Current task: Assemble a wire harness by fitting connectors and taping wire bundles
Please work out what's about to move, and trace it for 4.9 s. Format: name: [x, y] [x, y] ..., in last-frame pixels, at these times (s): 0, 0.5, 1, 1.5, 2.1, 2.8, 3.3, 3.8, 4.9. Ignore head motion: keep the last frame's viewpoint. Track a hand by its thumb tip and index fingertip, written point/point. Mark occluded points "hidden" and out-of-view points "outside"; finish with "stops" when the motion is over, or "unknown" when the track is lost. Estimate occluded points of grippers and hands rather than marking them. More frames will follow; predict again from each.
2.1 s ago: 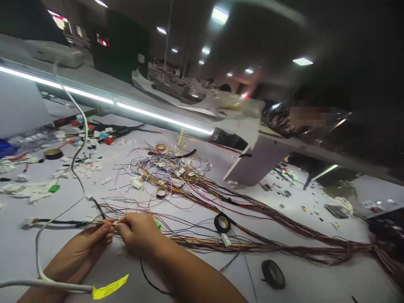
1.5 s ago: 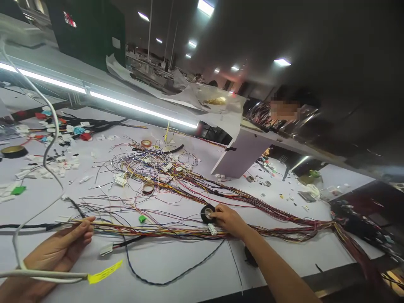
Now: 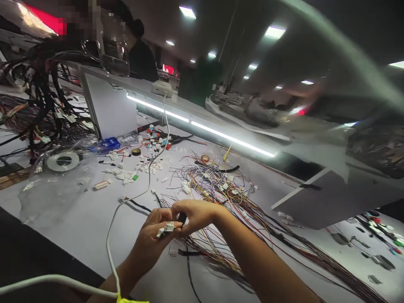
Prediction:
black tape roll: [181, 219] [171, 243] [192, 219] [182, 241] [201, 236] [210, 236] [219, 247] [218, 244] [205, 241]
multicolored wire harness: [201, 246] [202, 252] [233, 269] [247, 276] [248, 274] [269, 295] [268, 297] outside outside
left hand: [177, 229]/[181, 225] [181, 227]/[183, 229] [177, 220]/[179, 220] [186, 206]/[188, 208] [194, 198]/[195, 201] [224, 220]/[213, 228] [230, 213]/[218, 221] [241, 222]/[231, 225] [234, 239]/[222, 244]
right hand: [179, 236]/[175, 224] [182, 219]/[180, 214] [192, 217]/[190, 210] [191, 248]/[185, 233] [207, 234]/[207, 226] [216, 247]/[222, 228] [225, 243]/[225, 231] [220, 244]/[224, 228] [221, 258]/[226, 241]

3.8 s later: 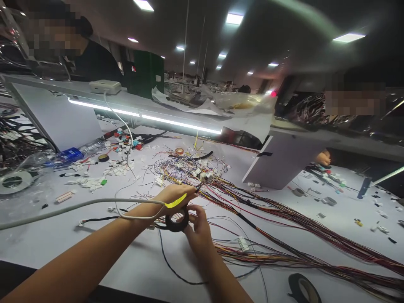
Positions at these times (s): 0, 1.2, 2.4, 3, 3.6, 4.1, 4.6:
black tape roll: [177, 219] [168, 220] [173, 236] [189, 227] [187, 227] hidden hidden
multicolored wire harness: [221, 252] [222, 253] [223, 253] [230, 253] [238, 252] [230, 251] [212, 243]
left hand: [195, 196]/[190, 201] [192, 211]/[185, 219] [192, 217]/[184, 221] [175, 215]/[177, 217] [176, 229]/[174, 238] [174, 233]/[175, 235] [181, 218]/[173, 231]
right hand: [182, 219]/[185, 205] [185, 230]/[188, 216] [185, 239]/[184, 235] [190, 230]/[189, 222] [192, 229]/[187, 219] [178, 235]/[177, 232] [215, 207]/[210, 200]

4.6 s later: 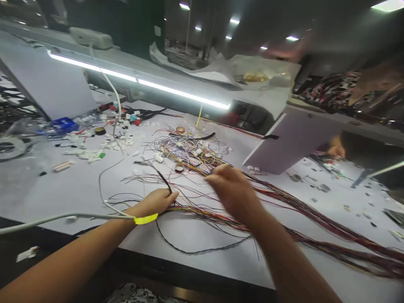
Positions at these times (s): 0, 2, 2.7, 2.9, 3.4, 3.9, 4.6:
black tape roll: hidden [268, 211] [268, 211] [268, 211] [268, 211] [262, 199] [106, 188]
multicolored wire harness: [208, 217] [163, 218] [142, 205] [146, 202] [161, 203] [175, 205] [137, 212]
left hand: [179, 194]/[170, 205] [114, 227]/[127, 206] [81, 204]/[96, 204] [114, 191]/[128, 186] unknown
right hand: [215, 185]/[210, 178] [166, 221]/[163, 223] [129, 185]/[128, 189] [141, 187]/[137, 192] [214, 197]/[212, 189] [262, 201]/[261, 196] [122, 195]/[115, 187]

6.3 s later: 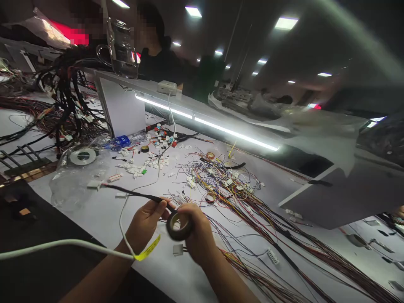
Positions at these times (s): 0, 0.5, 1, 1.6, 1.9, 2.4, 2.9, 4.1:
black tape roll: [179, 225] [197, 217] [203, 224] [199, 232] [223, 225] [207, 234] [200, 239] [207, 244]
multicolored wire harness: [226, 257] [237, 259] [244, 263] [207, 234] [206, 227] [210, 235] [199, 224] [243, 266]
left hand: [167, 204]/[170, 203] [170, 195]/[175, 196] [176, 189]/[178, 191] [202, 210]/[203, 209] [200, 204]/[201, 208] [210, 206]/[206, 213] [198, 201]/[196, 209] [211, 217]/[202, 227]
right hand: [182, 218]/[180, 210] [193, 217]/[192, 207] [198, 218]/[194, 213] [204, 228]/[207, 210] [211, 217]/[208, 214] [206, 241]/[203, 221] [199, 233]/[194, 225] [210, 250]/[205, 242]

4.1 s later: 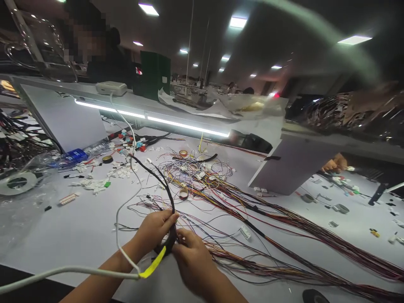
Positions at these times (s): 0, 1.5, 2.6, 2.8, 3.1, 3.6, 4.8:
black tape roll: [167, 242] hidden [188, 232] [187, 224] [180, 230] [167, 241] hidden
multicolored wire harness: [211, 252] [239, 256] [227, 250] [241, 252] [231, 251] [225, 251] [223, 251]
left hand: [178, 214]/[171, 227] [180, 222]/[179, 227] [179, 223]/[178, 231] [175, 232]/[179, 233] [173, 251]/[182, 257] [185, 224]/[180, 229] [178, 236]/[178, 244]
right hand: [180, 247]/[174, 241] [169, 219]/[164, 213] [190, 233]/[185, 225] [192, 226]/[185, 218] [168, 222]/[168, 222] [181, 242]/[177, 242] [184, 240]/[180, 240]

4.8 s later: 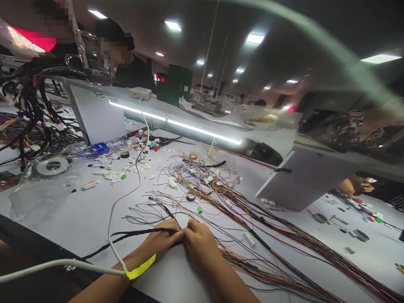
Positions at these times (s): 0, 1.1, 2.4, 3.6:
multicolored wire harness: [227, 255] [187, 255] [209, 265] [186, 239]
right hand: [189, 238]/[186, 237] [208, 252]/[195, 244] [165, 287]/[152, 281] [204, 206]/[203, 196]

